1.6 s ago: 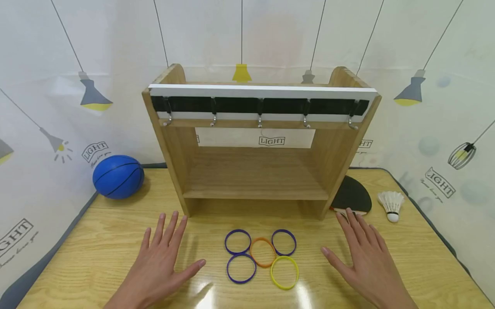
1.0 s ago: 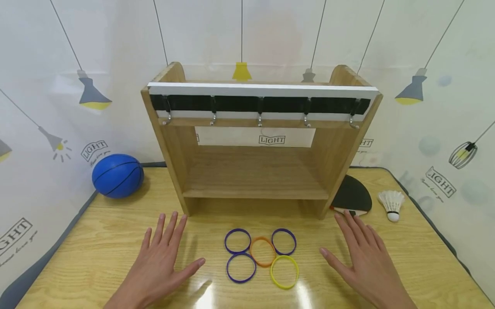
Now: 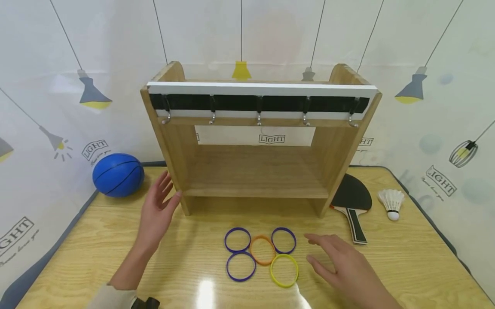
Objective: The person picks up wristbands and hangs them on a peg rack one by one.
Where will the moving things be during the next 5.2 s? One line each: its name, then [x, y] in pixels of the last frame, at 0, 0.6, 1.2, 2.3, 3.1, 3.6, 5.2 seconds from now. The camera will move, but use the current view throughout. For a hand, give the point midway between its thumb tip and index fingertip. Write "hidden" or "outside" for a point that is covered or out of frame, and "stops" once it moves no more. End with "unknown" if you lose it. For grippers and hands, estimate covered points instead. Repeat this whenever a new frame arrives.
yellow wristband: [284, 270] [284, 270] [284, 270] [285, 271] [285, 274] [282, 269] [257, 226]
left hand: [179, 180] [183, 172] [180, 159] stops
right hand: [305, 243] [297, 257] [296, 264] [295, 271] [295, 266] [289, 264] [268, 217]

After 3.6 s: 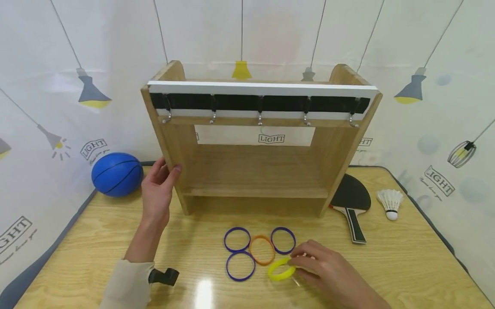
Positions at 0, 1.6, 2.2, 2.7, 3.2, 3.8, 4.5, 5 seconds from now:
yellow wristband: [282, 269] [257, 225] [201, 186] [168, 147] [160, 137] [164, 137] [171, 136] [171, 136]
right hand: [289, 263] [268, 217] [219, 176] [189, 140] [182, 130] [184, 131] [194, 137] [217, 151]

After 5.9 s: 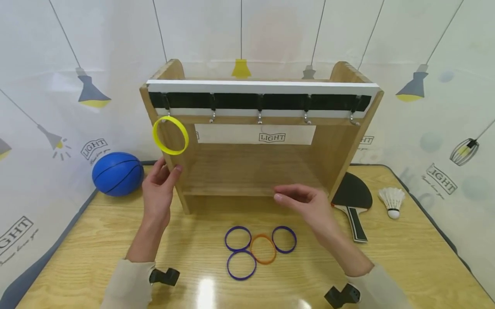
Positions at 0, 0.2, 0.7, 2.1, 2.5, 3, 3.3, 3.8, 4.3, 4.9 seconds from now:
right hand: [276, 192] [286, 199] [300, 209] [291, 226] stops

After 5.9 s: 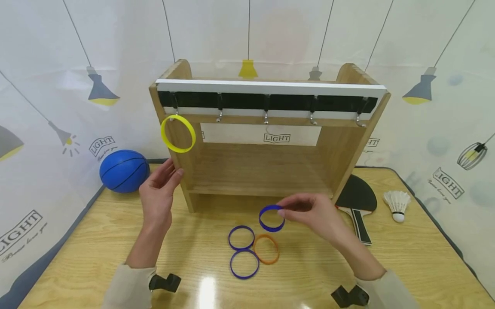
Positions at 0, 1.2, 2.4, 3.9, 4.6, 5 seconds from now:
blue wristband: [271, 218] [215, 131] [221, 133] stops
right hand: [277, 207] [233, 128] [236, 133] [274, 212] [274, 233] [274, 237]

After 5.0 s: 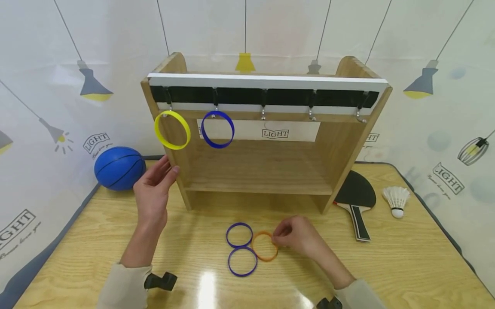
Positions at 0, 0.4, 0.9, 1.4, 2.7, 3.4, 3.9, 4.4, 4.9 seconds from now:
orange wristband: [265, 246] [267, 244] [268, 245] [268, 248] [266, 195] [256, 147] [256, 132] stops
right hand: [272, 234] [273, 230] [275, 229] [276, 234] [275, 185] [273, 137] [274, 124] [273, 127] [269, 135]

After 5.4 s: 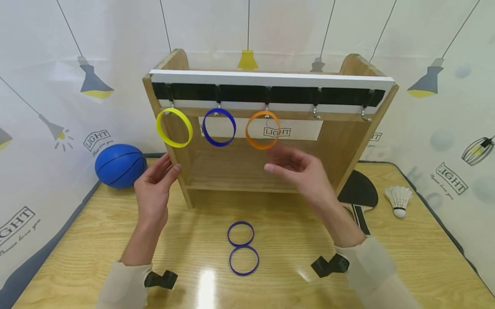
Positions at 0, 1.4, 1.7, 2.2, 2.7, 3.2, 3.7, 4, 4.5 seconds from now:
blue wristband: [241, 233] [241, 233] [241, 233] [241, 234] [241, 233] [240, 232] [243, 229] [249, 216] [282, 181]
right hand: [270, 159] [257, 215] [252, 219] [250, 223] [250, 222] [248, 219] [250, 216] [259, 205] [296, 168]

